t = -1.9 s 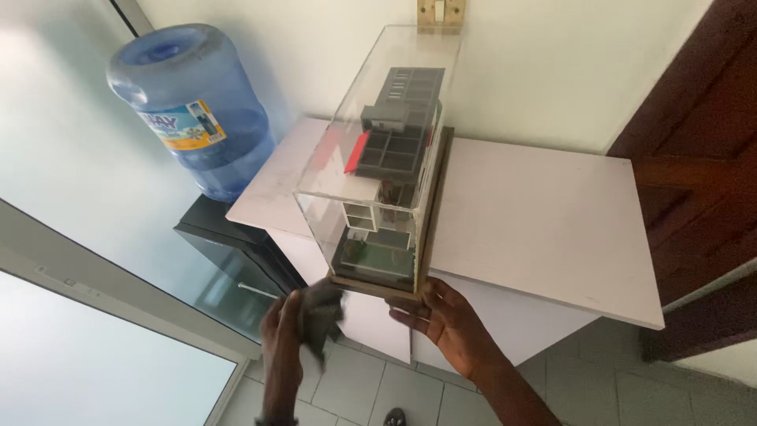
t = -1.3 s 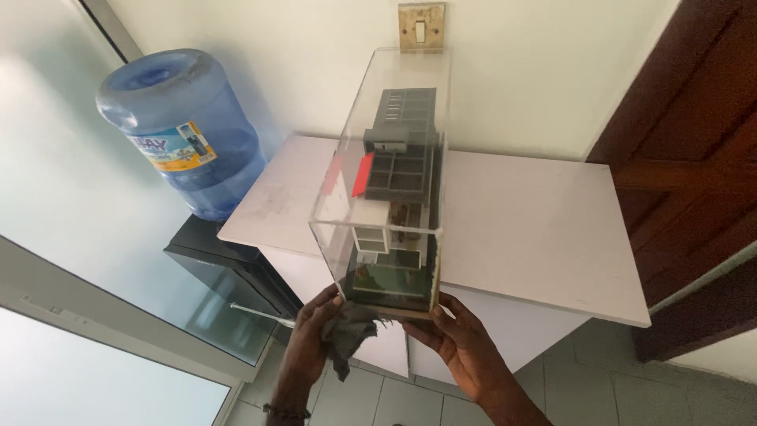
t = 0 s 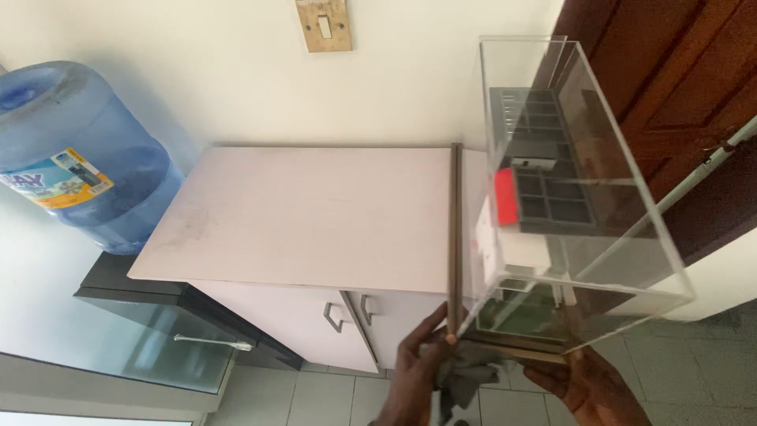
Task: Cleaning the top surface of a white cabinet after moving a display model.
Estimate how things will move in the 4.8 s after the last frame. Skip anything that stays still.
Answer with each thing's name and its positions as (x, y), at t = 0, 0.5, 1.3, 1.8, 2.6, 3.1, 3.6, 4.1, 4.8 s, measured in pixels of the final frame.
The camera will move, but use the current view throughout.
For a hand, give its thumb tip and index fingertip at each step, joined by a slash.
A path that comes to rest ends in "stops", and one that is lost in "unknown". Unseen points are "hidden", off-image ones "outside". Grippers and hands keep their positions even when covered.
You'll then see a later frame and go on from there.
model house in clear display case: (542, 213) (547, 211) (531, 198) stops
dark grey cleaning cloth: (465, 374) (481, 369) (374, 346) (373, 291) (374, 249) (384, 219) (396, 206) (400, 164) (355, 173)
left hand: (453, 337)/(447, 309) (463, 325)/(453, 310) (326, 340)/(358, 333) (329, 321)/(330, 276) (366, 262)/(373, 245) (236, 242)/(256, 220) (218, 247)/(224, 233) (229, 248)/(226, 236) (213, 244)/(213, 233)
right hand: (577, 347)/(553, 331) (590, 346)/(569, 353) (382, 370)/(400, 350) (408, 281)/(425, 277) (370, 256)/(384, 230) (352, 243)/(359, 220) (387, 233)/(380, 206) (386, 169)/(382, 145) (334, 171)/(337, 159)

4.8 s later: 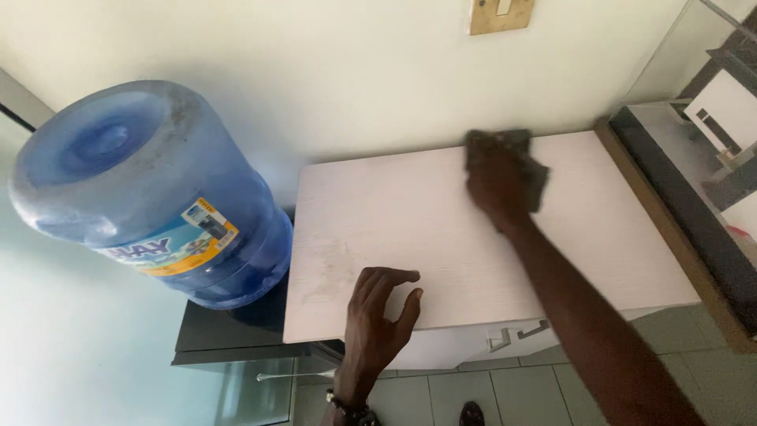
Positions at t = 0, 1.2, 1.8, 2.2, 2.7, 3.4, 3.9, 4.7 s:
dark grey cleaning cloth: (509, 168) (474, 174) (320, 188) (331, 222) (318, 180) (349, 219) (367, 195) (321, 273)
left hand: (418, 292)/(413, 279) (312, 279)/(307, 272) (303, 281)/(300, 274) (294, 282)/(292, 274) (294, 281)/(294, 274) (296, 284)/(294, 277) (273, 327)/(270, 316) (249, 329)/(261, 315)
right hand: (478, 170)/(478, 154) (439, 169)/(446, 142) (285, 196)/(284, 174) (293, 243)/(287, 213) (287, 195)/(286, 175) (321, 241)/(315, 213) (332, 208)/(330, 175) (275, 301)/(275, 259)

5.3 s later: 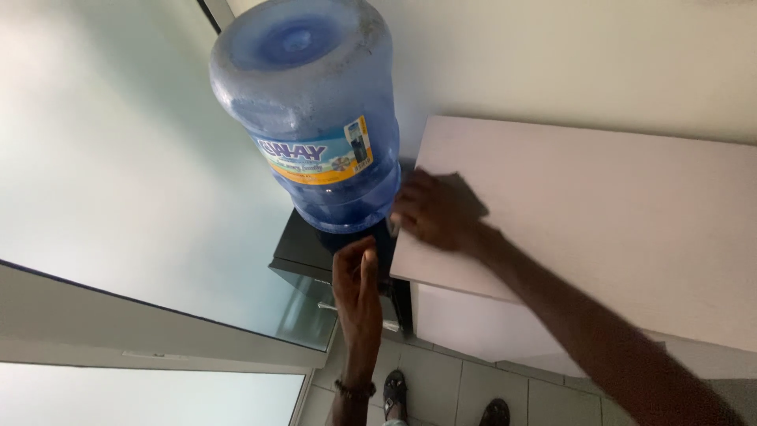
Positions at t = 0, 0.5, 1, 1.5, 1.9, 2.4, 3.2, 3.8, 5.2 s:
dark grey cleaning cloth: (447, 199) (451, 126) (437, 164) (431, 249) (431, 262) (439, 265) (441, 271) (458, 274) (676, 320)
left hand: (368, 254)/(371, 244) (365, 294)/(359, 287) (369, 277)/(366, 270) (360, 263)/(363, 251) (364, 262)/(365, 250) (366, 271)/(361, 262) (394, 290)/(384, 291) (404, 301)/(400, 293) (624, 321)/(630, 311)
right hand: (395, 220)/(401, 215) (407, 140)/(423, 144) (391, 178)/(411, 182) (378, 293)/(375, 288) (399, 285)/(377, 261) (433, 293)/(420, 255) (403, 295)/(394, 263) (418, 295)/(416, 275) (641, 342)/(651, 332)

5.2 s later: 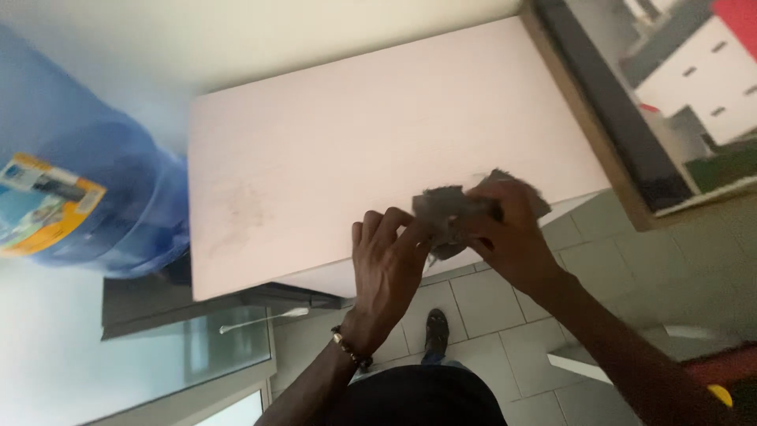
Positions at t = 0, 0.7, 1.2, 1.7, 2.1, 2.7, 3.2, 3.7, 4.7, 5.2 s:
dark grey cleaning cloth: (467, 213) (522, 193) (549, 184) (525, 184) (530, 152) (347, 181) (518, 152) (514, 97) (497, 37) (422, 98)
left hand: (428, 236)/(427, 226) (479, 225)/(480, 214) (510, 220)/(517, 205) (462, 237)/(457, 225) (282, 242)/(282, 229) (260, 219)/(243, 206) (262, 216)/(246, 208) stops
right hand: (455, 244)/(457, 232) (482, 231)/(536, 206) (534, 206)/(587, 186) (480, 205)/(525, 172) (480, 153)/(541, 114) (317, 241)/(320, 189) (473, 193)/(507, 141) (489, 106)/(509, 77) (477, 38)/(496, 12) (414, 96)/(416, 93)

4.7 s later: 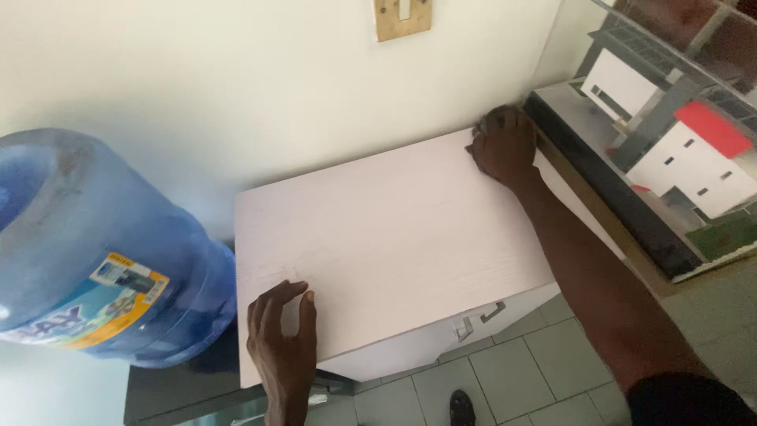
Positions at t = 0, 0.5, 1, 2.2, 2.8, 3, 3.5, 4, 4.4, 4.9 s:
dark grey cleaning cloth: (497, 133) (444, 186) (484, 158) (451, 161) (365, 218) (381, 200) (306, 198) (343, 204) (329, 189) (227, 252)
left hand: (307, 298)/(298, 291) (307, 296)/(299, 290) (367, 295)/(343, 264) (381, 290)/(349, 259) (378, 294)/(344, 259) (378, 295)/(342, 260) (374, 295)/(337, 259) (356, 293)/(336, 271) (272, 306)/(251, 292) (255, 308)/(224, 289)
right hand: (480, 134)/(494, 115) (438, 185)/(438, 182) (475, 151)/(486, 144) (427, 173)/(441, 155) (360, 231)/(340, 205) (369, 217)/(353, 198) (296, 220)/(276, 193) (337, 221)/(328, 206) (317, 194)/(315, 179) (223, 257)/(207, 243)

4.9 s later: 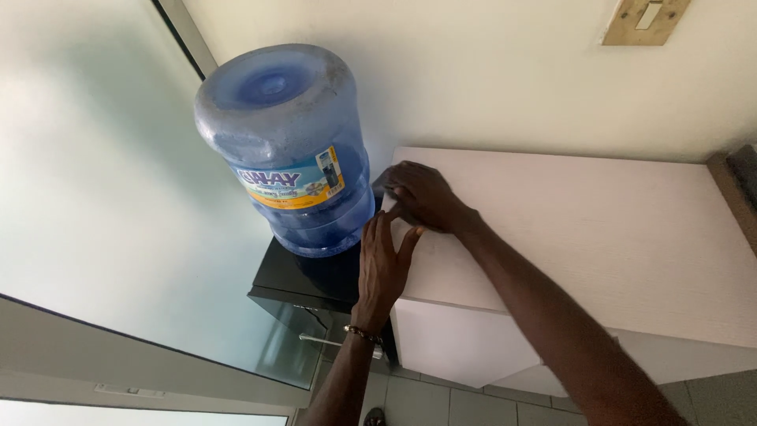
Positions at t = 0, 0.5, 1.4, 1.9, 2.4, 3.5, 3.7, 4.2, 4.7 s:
dark grey cleaning cloth: (400, 187) (401, 169) (450, 180) (402, 194) (384, 265) (474, 217) (465, 239) (445, 204) (525, 242)
left hand: (420, 231)/(397, 210) (417, 228)/(395, 213) (382, 216)/(375, 208) (332, 220)/(350, 204) (327, 215)/(346, 215) (403, 218)/(408, 205) (385, 214)/(402, 204) (398, 220)/(395, 197) (443, 234)/(430, 208)
right hand: (396, 189)/(390, 174) (395, 168)/(394, 151) (431, 195)/(429, 171) (383, 200)/(397, 175) (356, 287)/(360, 248) (444, 216)/(466, 187) (440, 245)/(445, 214) (419, 219)/(429, 192) (496, 232)/(522, 204)

